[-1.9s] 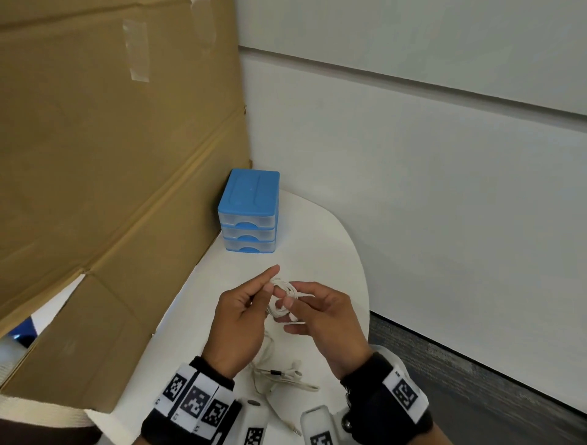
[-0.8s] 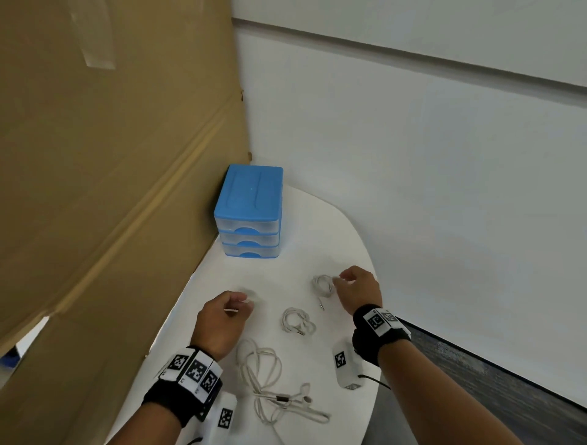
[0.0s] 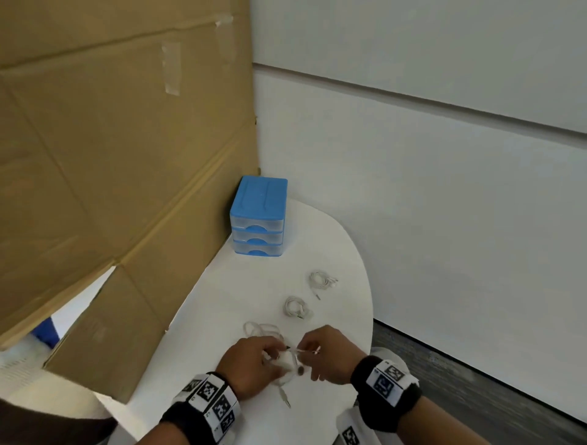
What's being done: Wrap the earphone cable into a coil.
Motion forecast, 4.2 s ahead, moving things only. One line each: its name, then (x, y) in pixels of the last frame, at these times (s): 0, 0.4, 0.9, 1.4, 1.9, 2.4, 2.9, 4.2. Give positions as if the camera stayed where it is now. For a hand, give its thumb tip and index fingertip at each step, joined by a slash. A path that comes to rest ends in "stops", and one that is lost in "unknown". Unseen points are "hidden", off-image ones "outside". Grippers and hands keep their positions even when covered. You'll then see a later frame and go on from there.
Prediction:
cream earphones with black splitter: (280, 356) (288, 348) (284, 341) (289, 342) (278, 344) (291, 335) (271, 289) (264, 267)
left hand: (288, 368)/(289, 355) (281, 323)/(289, 329) (264, 250)/(268, 291) (268, 290)/(273, 306) (265, 247)/(276, 241) (285, 289)/(311, 286) (254, 263)/(278, 260) (183, 231)/(278, 257)
right hand: (301, 353)/(301, 361) (312, 304)/(305, 308) (297, 282)/(282, 254) (319, 271)/(317, 263) (278, 319)/(278, 329) (327, 242)/(318, 255) (290, 327)/(282, 347) (274, 341)/(266, 361)

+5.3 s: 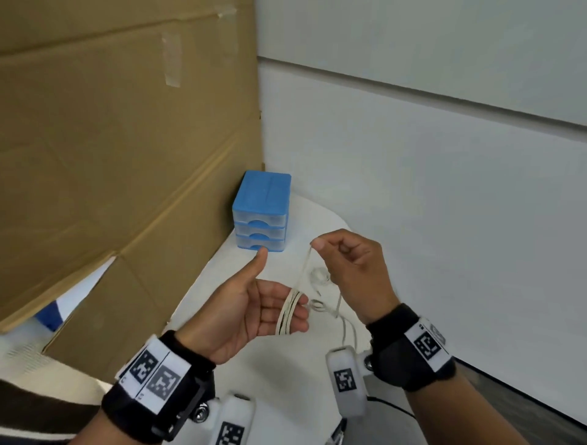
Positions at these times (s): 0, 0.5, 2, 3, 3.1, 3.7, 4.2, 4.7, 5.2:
cream earphones with black splitter: (289, 310) (252, 251) (221, 239) (272, 258) (263, 250) (285, 291) (280, 277) (273, 311) (274, 316)
left hand: (268, 250)/(311, 310) (209, 218)/(264, 238) (207, 210)/(226, 214) (259, 241)/(289, 246) (248, 239)/(272, 236) (269, 252)/(301, 296) (270, 265)/(287, 283) (251, 266)/(269, 308) (251, 277)/(290, 307)
right hand: (316, 242)/(315, 251) (272, 312)/(262, 333) (294, 328)/(289, 350) (301, 273)/(296, 287) (289, 306)/(278, 319) (314, 271)/(312, 282) (287, 321)/(279, 311) (278, 309)/(270, 301) (275, 328)/(266, 333)

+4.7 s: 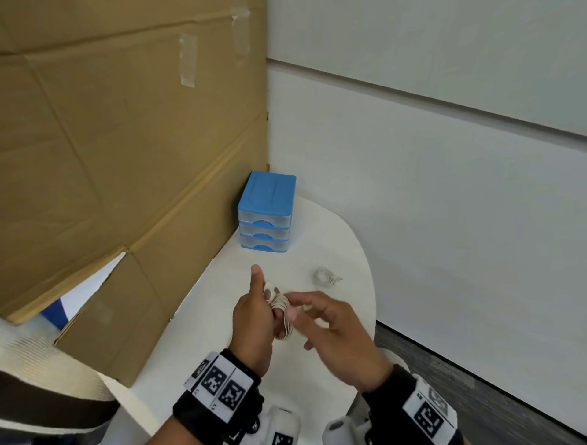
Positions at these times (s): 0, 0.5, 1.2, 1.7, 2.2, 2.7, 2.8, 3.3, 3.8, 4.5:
cream earphones with black splitter: (281, 310) (281, 315) (295, 337) (295, 342) (294, 347) (293, 349) (296, 344) (290, 341) (289, 351) (295, 349)
left hand: (258, 266)/(276, 308) (258, 277)/(296, 307) (268, 316)/(284, 316) (272, 347)/(288, 341) (281, 343)/(297, 336) (282, 350)/(290, 345) (283, 347)/(289, 343) (295, 349)/(300, 338) (286, 374)/(293, 333) (302, 369)/(299, 338)
right hand: (286, 309)/(278, 301) (282, 328)/(273, 332) (301, 324)/(300, 337) (301, 330)/(300, 343) (299, 334)/(297, 346) (301, 336)/(296, 348) (302, 332)/(299, 343) (301, 333)/(299, 347) (295, 347)/(295, 357) (303, 346)/(305, 357)

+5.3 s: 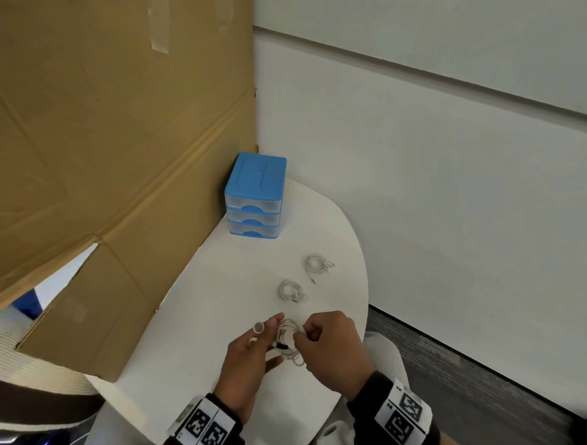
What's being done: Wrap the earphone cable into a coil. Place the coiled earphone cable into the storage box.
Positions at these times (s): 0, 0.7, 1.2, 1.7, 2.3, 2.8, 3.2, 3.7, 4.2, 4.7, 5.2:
white coiled earphones: (316, 265) (316, 265) (316, 265) (316, 265) (316, 265) (316, 265) (316, 265) (316, 265) (315, 263) (303, 238) (256, 229)
cream earphones with black splitter: (287, 339) (295, 338) (288, 290) (288, 266) (287, 212) (268, 191) (252, 215) (255, 202) hidden hidden hidden
clear top drawer with blue handle: (252, 205) (252, 205) (252, 205) (252, 205) (255, 202) (254, 213) (253, 219) (257, 217) (260, 201) stops
clear middle drawer with blue handle: (252, 218) (252, 218) (252, 218) (252, 218) hidden hidden hidden hidden (259, 217) (260, 224) (250, 234)
left hand: (274, 320)/(288, 317) (293, 343)/(306, 322) (274, 285)/(276, 277) (276, 253)/(279, 253) (254, 187)/(257, 206) (264, 223)/(269, 230) (264, 227)/(268, 234) (262, 219)/(265, 226) (262, 206)/(267, 219) (262, 226)/(267, 234) (265, 243)/(269, 246)
right hand: (299, 334)/(305, 348) (287, 334)/(298, 326) (292, 295)/(287, 287) (295, 257)/(288, 257) (294, 204)/(293, 206) (272, 186)/(273, 187) (254, 201)/(262, 206) (315, 206)/(316, 211) (316, 258)/(318, 252) (308, 230)/(308, 234) (264, 221)/(268, 221)

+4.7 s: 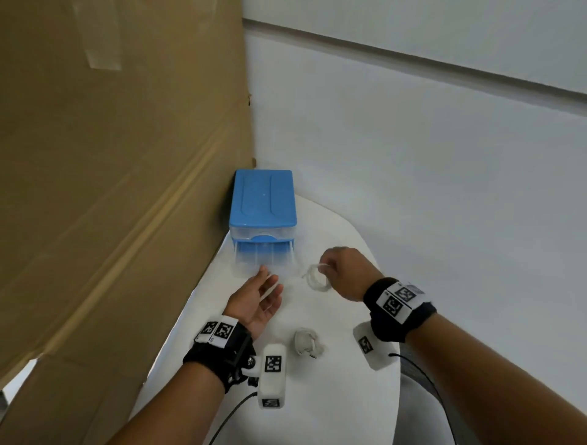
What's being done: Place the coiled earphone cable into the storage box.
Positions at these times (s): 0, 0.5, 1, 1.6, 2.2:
white coiled earphones: (318, 278) (260, 270) (266, 245) hidden hidden
white coiled earphones: (307, 343) (307, 343) (307, 343) (305, 331) (266, 275)
clear middle drawer with blue handle: (264, 263) (253, 276) (262, 255) (263, 247) (263, 247)
clear bottom drawer with blue handle: hidden hidden hidden (265, 270) (258, 292)
left hand: (268, 265)/(274, 273) (272, 287)/(277, 289) (274, 252)/(277, 264) (272, 268)/(280, 275) (273, 298)/(279, 305)
right hand: (322, 266)/(323, 271) (269, 258)/(273, 257) (318, 318)/(315, 316) (306, 323)/(308, 326) (276, 266)/(279, 262)

